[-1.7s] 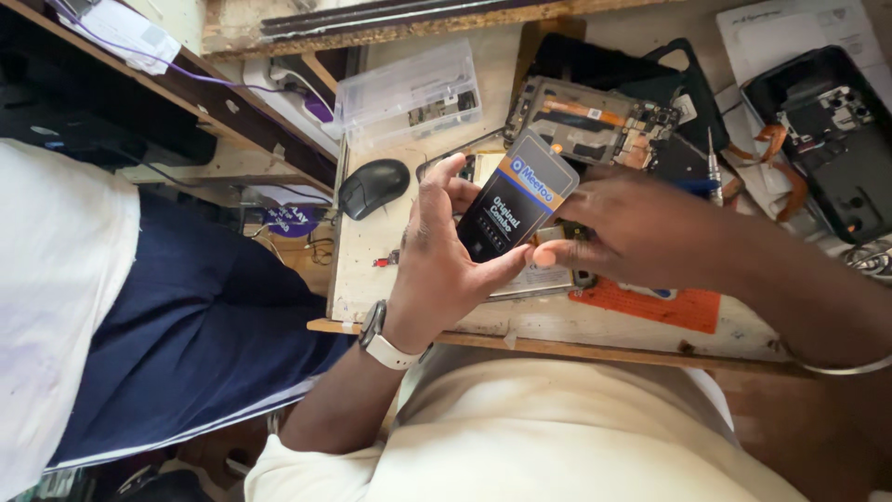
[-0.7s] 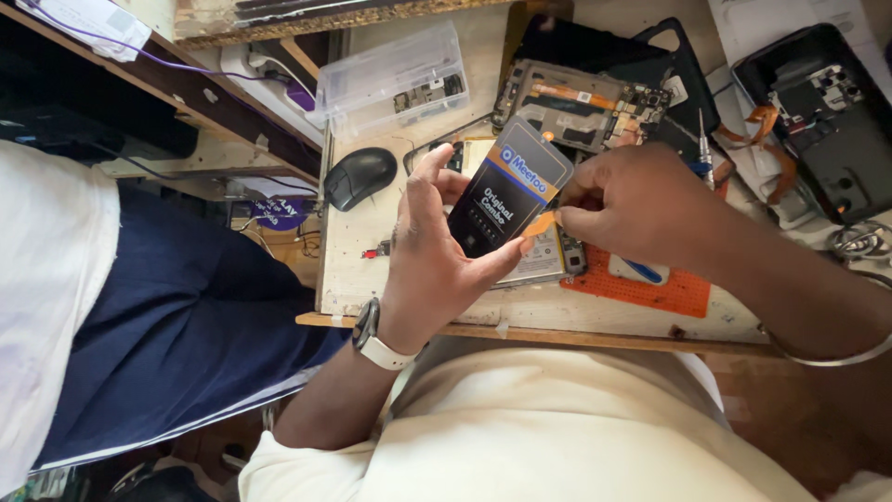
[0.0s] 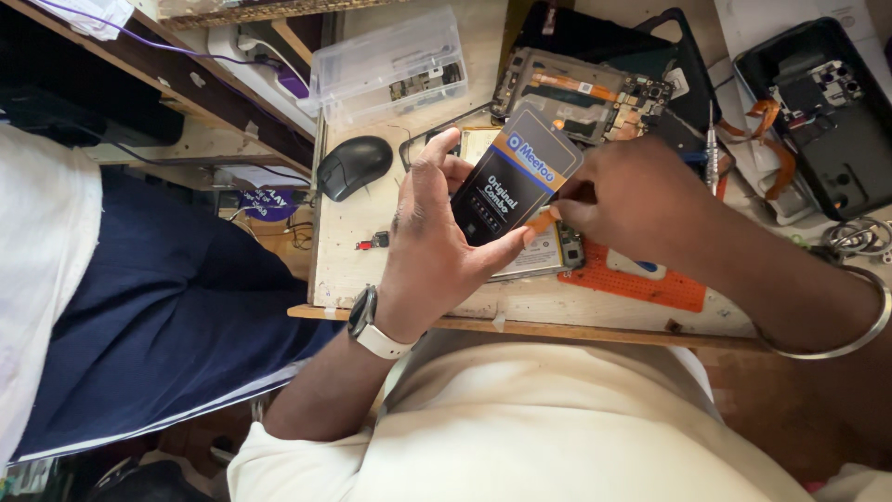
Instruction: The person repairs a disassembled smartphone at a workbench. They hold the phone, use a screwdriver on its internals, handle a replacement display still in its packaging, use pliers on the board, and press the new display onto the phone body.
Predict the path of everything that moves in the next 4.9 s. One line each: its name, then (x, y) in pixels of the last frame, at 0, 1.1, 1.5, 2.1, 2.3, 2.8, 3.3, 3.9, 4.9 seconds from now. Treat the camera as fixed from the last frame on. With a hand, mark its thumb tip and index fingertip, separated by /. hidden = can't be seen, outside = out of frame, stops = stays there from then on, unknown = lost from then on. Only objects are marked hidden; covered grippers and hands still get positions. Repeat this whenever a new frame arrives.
replacement display with printed film: (513, 180) (516, 172) (514, 166) (516, 164) (517, 162) (527, 166) stops
left hand: (529, 234)/(451, 132) (531, 220)/(473, 123) (547, 243)/(551, 207) (545, 230)/(547, 217) (539, 235)/(542, 217) (542, 238)/(546, 216) (543, 242)/(551, 226) (548, 245)/(534, 217) (544, 249)/(520, 236)
right hand: (561, 212)/(558, 198) (586, 258)/(568, 219) (585, 261)/(567, 224) (587, 258)/(569, 221) (587, 256)/(567, 221) (587, 255)/(569, 220) (587, 261)/(565, 223) (590, 252)/(567, 224) (604, 246)/(578, 227)

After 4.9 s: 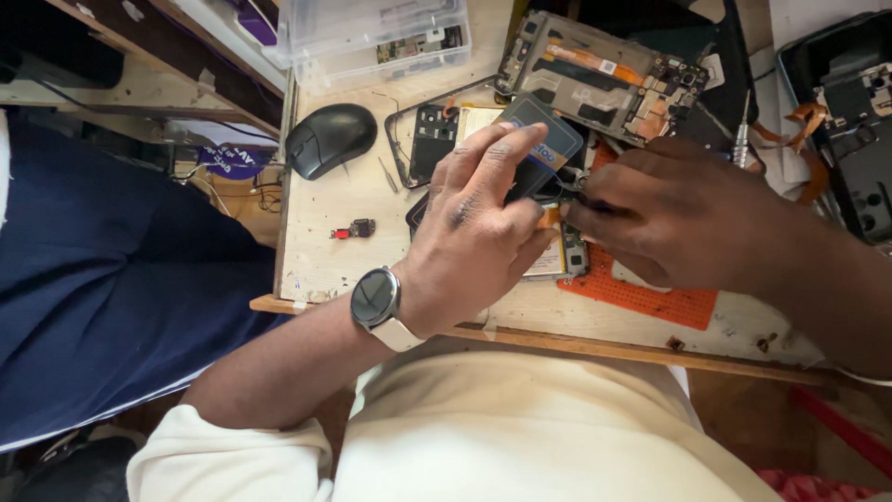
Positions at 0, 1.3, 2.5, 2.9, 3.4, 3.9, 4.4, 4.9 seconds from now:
replacement display with printed film: (530, 153) (532, 153) (529, 139) (506, 154) (502, 155) (503, 151) (503, 147) (508, 137)
left hand: (543, 244)/(518, 228) (545, 241)/(525, 220) (558, 237)/(552, 200) (532, 237)/(557, 212) (535, 245)/(554, 218) (533, 242)/(554, 218) (522, 244)/(545, 218) (540, 258)/(552, 218)
right hand: (605, 242)/(579, 221) (610, 253)/(577, 230) (598, 240)/(571, 212) (605, 254)/(575, 222) (611, 245)/(592, 206) (603, 249)/(597, 220) (606, 252)/(590, 214) (598, 234)/(591, 203)

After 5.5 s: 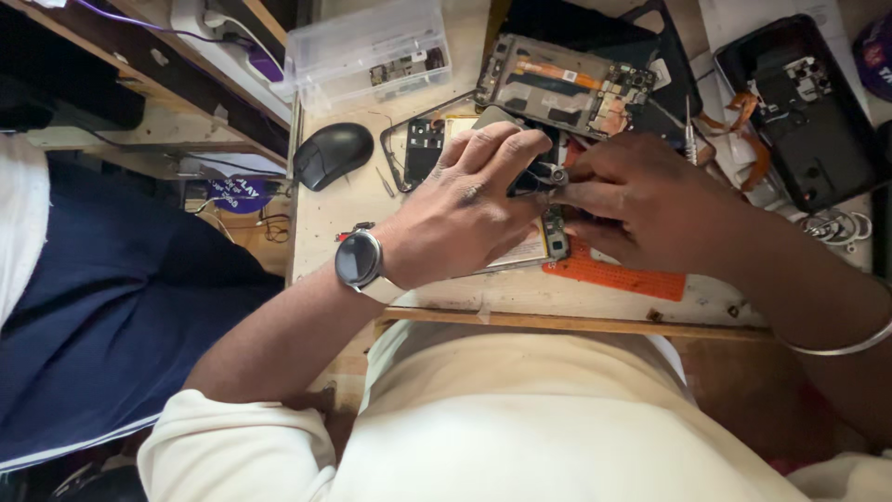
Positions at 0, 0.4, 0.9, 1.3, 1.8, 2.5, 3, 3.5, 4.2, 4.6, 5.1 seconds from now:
replacement display with printed film: (493, 125) (492, 128) (490, 130) (489, 132) hidden hidden (500, 164) (476, 163) (540, 160) stops
left hand: (528, 234)/(534, 217) (528, 230)/(549, 199) (529, 224)/(546, 204) (521, 249)/(527, 214) (534, 242)/(519, 233) (532, 227)/(515, 226) (522, 226)/(537, 212) (523, 233)/(537, 219) (533, 228)/(519, 225) (535, 233)/(522, 215) (531, 234)/(514, 221)
right hand: (574, 240)/(569, 203) (572, 236)/(547, 203) (574, 230)/(554, 194) (574, 244)/(567, 213) (581, 253)/(568, 220) (580, 257)/(564, 222) (589, 258)/(571, 226) (584, 245)/(569, 208) (582, 245)/(565, 208) (580, 247)/(562, 215) (592, 250)/(579, 228)

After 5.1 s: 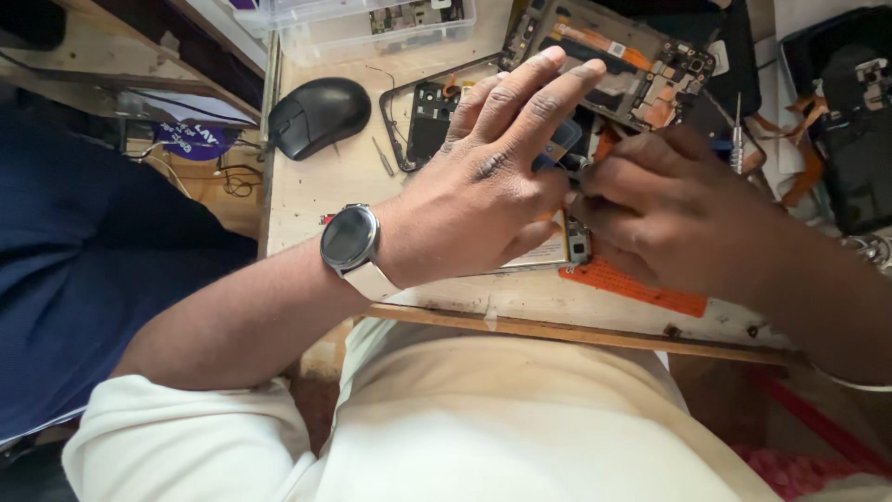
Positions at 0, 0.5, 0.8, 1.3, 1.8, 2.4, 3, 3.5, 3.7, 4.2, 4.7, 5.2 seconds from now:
replacement display with printed film: (557, 142) (557, 138) (557, 143) (565, 145) (564, 142) (491, 170) stops
small silver metal bracket: hidden hidden hidden hidden hidden hidden (648, 234) (674, 226) (626, 234) (584, 204) stops
left hand: (541, 224)/(525, 209) (535, 243)/(527, 205) (535, 247)/(524, 207) (540, 252)/(539, 215) (543, 249)/(542, 204) outside/(478, 481) outside outside (548, 392)/(526, 356) (552, 359)/(525, 335) stops
right hand: (602, 245)/(592, 221) (606, 210)/(592, 189) (609, 228)/(590, 206) (614, 243)/(580, 215) (605, 223)/(586, 201) (628, 215)/(609, 182) (678, 248)/(695, 220) (668, 264)/(696, 250) (637, 264)/(657, 244) (592, 232)/(602, 219) (581, 250)/(593, 226) (599, 250)/(606, 238)

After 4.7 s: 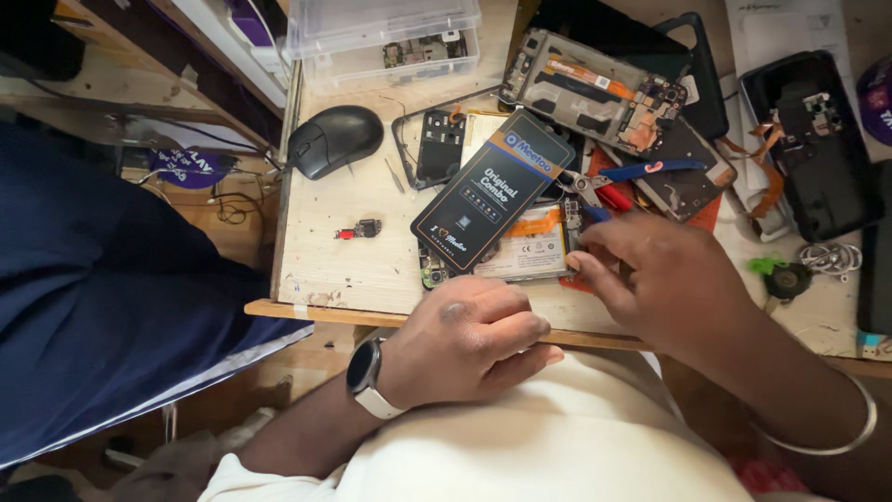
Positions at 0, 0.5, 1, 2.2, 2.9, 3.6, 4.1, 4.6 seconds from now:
small silver metal bracket: (573, 223) (573, 228) (573, 230) (613, 276) hidden hidden hidden hidden
small black speaker module: hidden hidden hidden hidden (615, 258) (573, 244) (571, 238) (571, 234)
left hand: (556, 362)/(528, 343) (555, 363)/(528, 343) (553, 361)/(528, 342) (559, 351)/(543, 325) (566, 338)/(555, 316) (585, 341)/(568, 268) (584, 341)/(569, 264) (588, 334)/(570, 267)
right hand: (575, 265)/(584, 243) (591, 265)/(597, 254) (584, 262)/(577, 201) (660, 289)/(658, 277) (647, 244)/(635, 226) (578, 227)/(563, 203) (587, 262)/(580, 227) (581, 256)/(576, 231)

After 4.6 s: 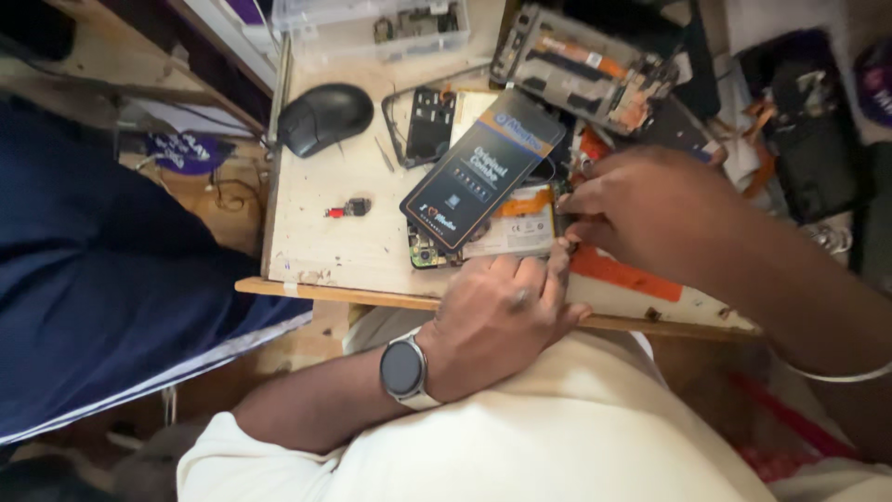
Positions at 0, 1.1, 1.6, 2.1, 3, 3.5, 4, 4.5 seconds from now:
left hand: (580, 315)/(562, 249) (449, 313)/(419, 261) (462, 321)/(432, 250) (458, 325)/(442, 255) (433, 298)/(444, 266) (432, 298)/(445, 263) (438, 309)/(446, 258) (444, 314)/(447, 260)
right hand: (574, 239)/(570, 214) (486, 349)/(491, 286) (470, 347)/(478, 274) (470, 349)/(480, 271) (465, 339)/(473, 264) (464, 343)/(474, 263) (499, 321)/(508, 228) (498, 295)/(491, 197)

